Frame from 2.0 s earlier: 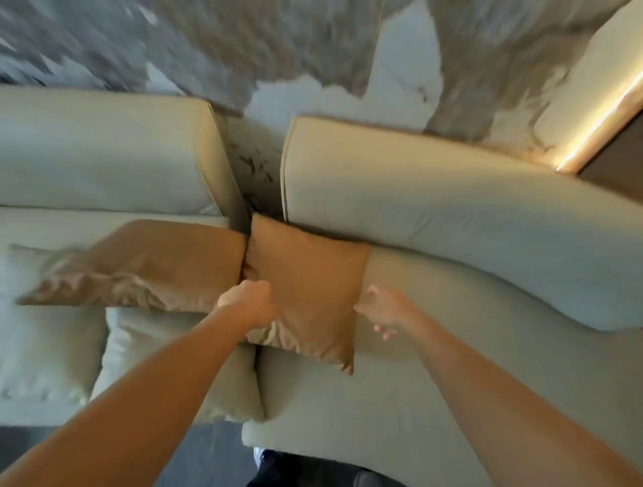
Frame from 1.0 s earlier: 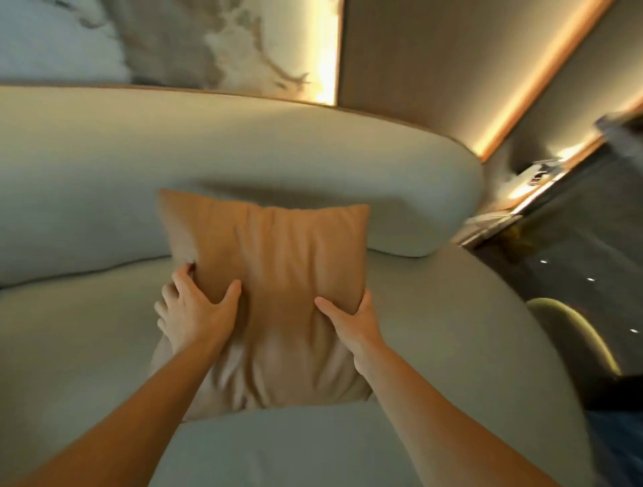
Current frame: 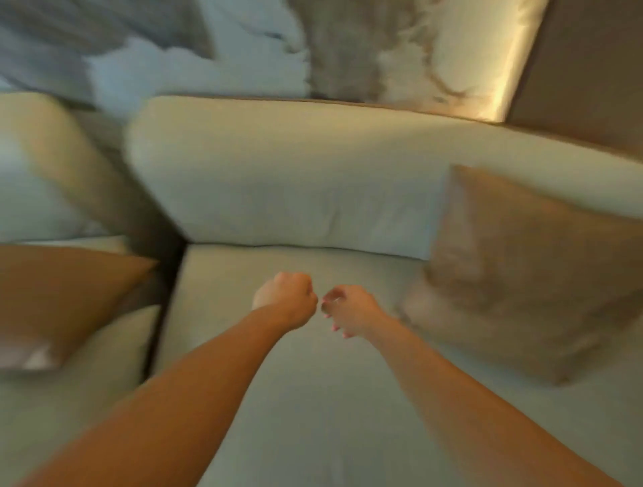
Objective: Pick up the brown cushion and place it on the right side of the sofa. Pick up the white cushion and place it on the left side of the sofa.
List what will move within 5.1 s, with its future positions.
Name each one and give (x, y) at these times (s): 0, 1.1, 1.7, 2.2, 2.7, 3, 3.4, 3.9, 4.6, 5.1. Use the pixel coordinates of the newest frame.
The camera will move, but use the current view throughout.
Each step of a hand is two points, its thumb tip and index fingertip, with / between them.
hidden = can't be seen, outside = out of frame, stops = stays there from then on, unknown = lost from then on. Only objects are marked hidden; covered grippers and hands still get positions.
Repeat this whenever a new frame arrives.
brown leather cushion: (55, 301) (102, 318) (283, 253) (301, 230) (294, 250) (294, 250) (294, 250) (294, 250) hidden hidden
white cushion: (65, 402) (65, 402) (65, 402) (65, 402) (65, 402) (67, 420) outside outside (45, 242) (45, 242)
left hand: (309, 290)/(308, 293) outside (187, 238)/(162, 253) (239, 286)/(240, 261) outside outside outside outside outside outside
right hand: (322, 307)/(320, 308) (50, 304)/(94, 298) (315, 299)/(343, 262) (309, 292)/(338, 253) (55, 363)/(82, 341) (4, 377)/(105, 343) outside/(6, 346) outside outside outside

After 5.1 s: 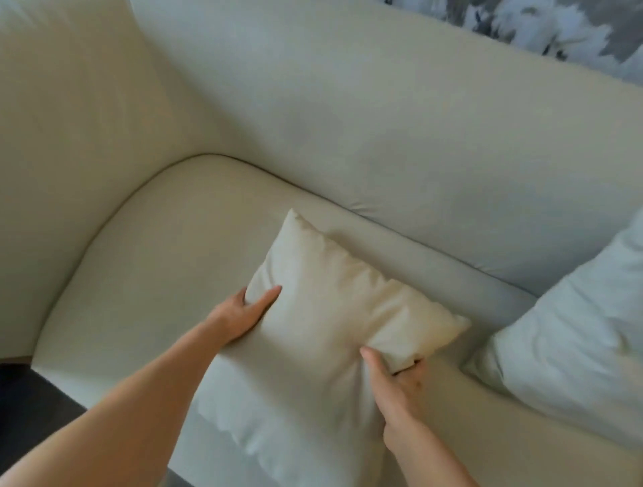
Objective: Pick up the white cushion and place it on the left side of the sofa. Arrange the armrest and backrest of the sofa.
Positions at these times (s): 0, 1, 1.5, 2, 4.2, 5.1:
white cushion: (316, 351) (319, 163) stops
cream sofa section with curved armrest: (372, 236) (372, 236) (372, 236) (372, 236) (372, 236) (249, 250)
left hand: (280, 286)/(263, 293) (213, 231)/(216, 238) unknown
right hand: (361, 347)/(413, 354) (314, 257)/(307, 265) unknown

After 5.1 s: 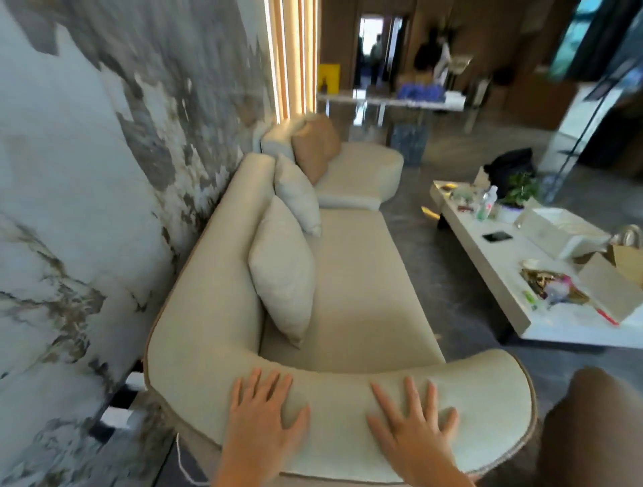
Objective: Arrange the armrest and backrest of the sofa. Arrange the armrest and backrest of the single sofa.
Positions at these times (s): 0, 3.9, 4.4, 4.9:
cream sofa section with curved armrest: (327, 296) (349, 343) stops
left hand: (307, 420)/(292, 399) (400, 381)/(379, 353) outside outside
right hand: (369, 413)/(376, 376) outside outside outside

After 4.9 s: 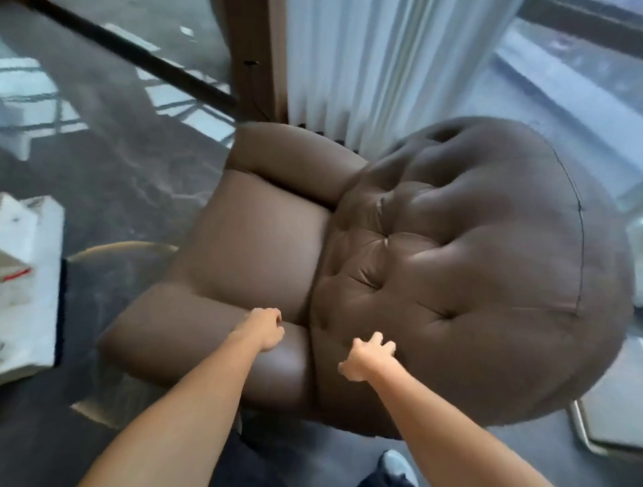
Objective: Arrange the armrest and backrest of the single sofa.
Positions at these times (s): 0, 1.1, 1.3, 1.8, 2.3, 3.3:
brown tufted leather armchair: (337, 266) (338, 256) (334, 256) (332, 245) (329, 242) (340, 250)
left hand: (279, 327)/(280, 322) (271, 399)/(265, 344) (286, 400)/(274, 348) (341, 385)/(317, 348) (355, 382)/(329, 346) (333, 393)/(311, 348)
right hand: (343, 360)/(359, 345) (435, 338)/(426, 309) (434, 325)/(425, 290) (456, 262)/(439, 252) (457, 253)/(443, 244) (456, 279)/(439, 267)

